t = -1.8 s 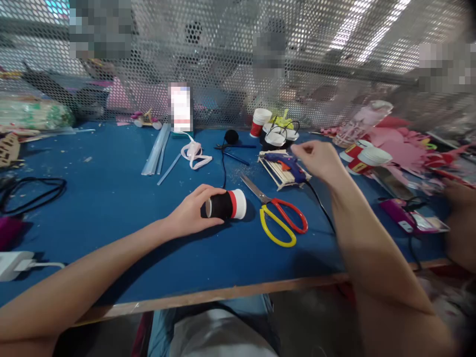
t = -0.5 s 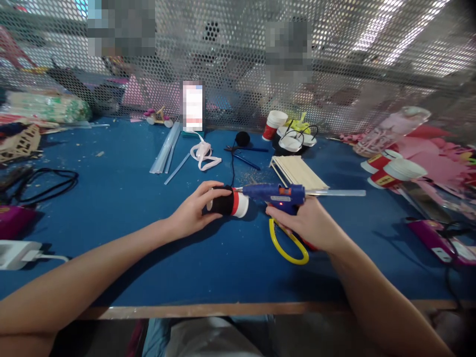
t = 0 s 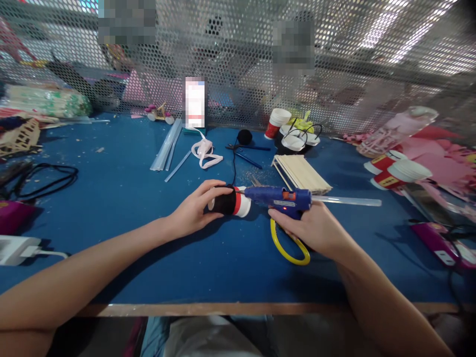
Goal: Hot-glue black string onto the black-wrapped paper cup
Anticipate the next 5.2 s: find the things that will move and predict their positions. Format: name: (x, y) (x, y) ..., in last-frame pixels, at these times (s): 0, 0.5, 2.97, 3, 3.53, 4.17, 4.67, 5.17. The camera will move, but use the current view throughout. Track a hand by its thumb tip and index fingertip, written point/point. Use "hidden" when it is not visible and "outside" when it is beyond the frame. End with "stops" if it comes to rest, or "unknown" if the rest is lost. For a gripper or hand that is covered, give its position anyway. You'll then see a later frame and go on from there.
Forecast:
blue hot glue gun: (284, 199) (285, 201) hidden hidden (282, 209) (282, 202) (287, 203) (293, 203)
left hand: (222, 211)/(232, 192) (223, 212)/(234, 194) (224, 214)/(230, 189) (224, 214)/(229, 188) (224, 213)/(229, 187) (224, 219)/(236, 203) (224, 219)/(236, 203) (224, 215)/(232, 191)

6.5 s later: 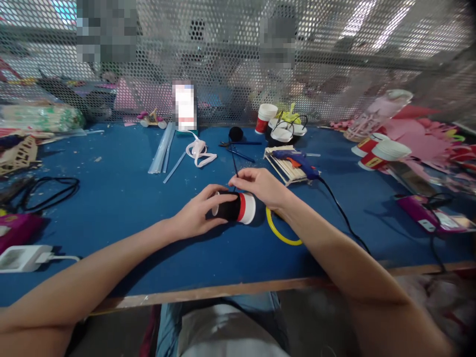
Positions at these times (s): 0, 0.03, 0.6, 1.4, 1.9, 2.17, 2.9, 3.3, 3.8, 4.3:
black-wrapped paper cup: (234, 207) (234, 207) (237, 212) (238, 209) (236, 206) (233, 203) (240, 219) (239, 218) (234, 208) (232, 205)
blue hot glue gun: (295, 160) (295, 160) (295, 160) (295, 160) (295, 160) (295, 160) (295, 160) (295, 160) (294, 158) (298, 149)
black string: (236, 171) (237, 170) (246, 180) (243, 177) (241, 172) (240, 172) (227, 174) (228, 170) stops
left hand: (225, 220)/(236, 196) (226, 220)/(236, 194) (229, 227)/(235, 198) (226, 221)/(238, 203) (225, 219)/(234, 196) (229, 215)/(226, 190) (231, 234)/(240, 199) (231, 235)/(237, 204) (225, 223)/(232, 195) (226, 221)/(232, 194)
right hand: (231, 181)/(230, 186) (233, 180)/(232, 185) (240, 175)/(243, 184) (235, 186)/(243, 192) (235, 181)/(240, 189) (234, 181)/(239, 188) (223, 180)/(226, 184) (255, 163)/(258, 166) (297, 169)/(303, 172) (298, 164)/(303, 157)

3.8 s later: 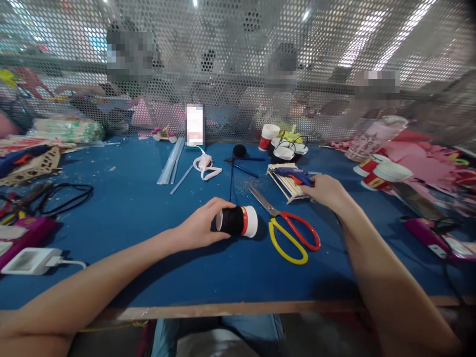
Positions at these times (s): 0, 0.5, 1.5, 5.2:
black-wrapped paper cup: (237, 221) (236, 219) (231, 207) (233, 211)
blue hot glue gun: (296, 176) (300, 168) (278, 203) (279, 208)
left hand: (229, 237)/(236, 209) (230, 234)/(237, 207) (227, 220)/(229, 197) (227, 224)/(235, 205)
right hand: (300, 186)/(306, 190) (300, 181)/(305, 174) (272, 223)/(268, 218) (278, 219)/(274, 226)

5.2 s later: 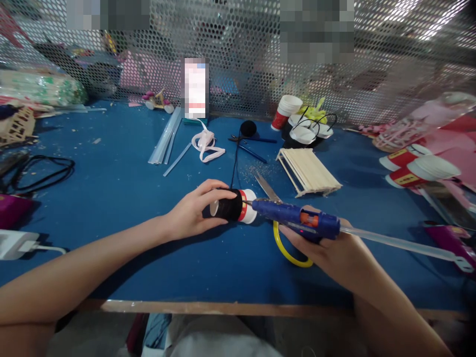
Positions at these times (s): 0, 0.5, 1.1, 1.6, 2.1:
left hand: (225, 219)/(237, 197) (226, 217)/(232, 191) (226, 218)/(236, 197) (228, 214)/(230, 187) (227, 215)/(230, 187)

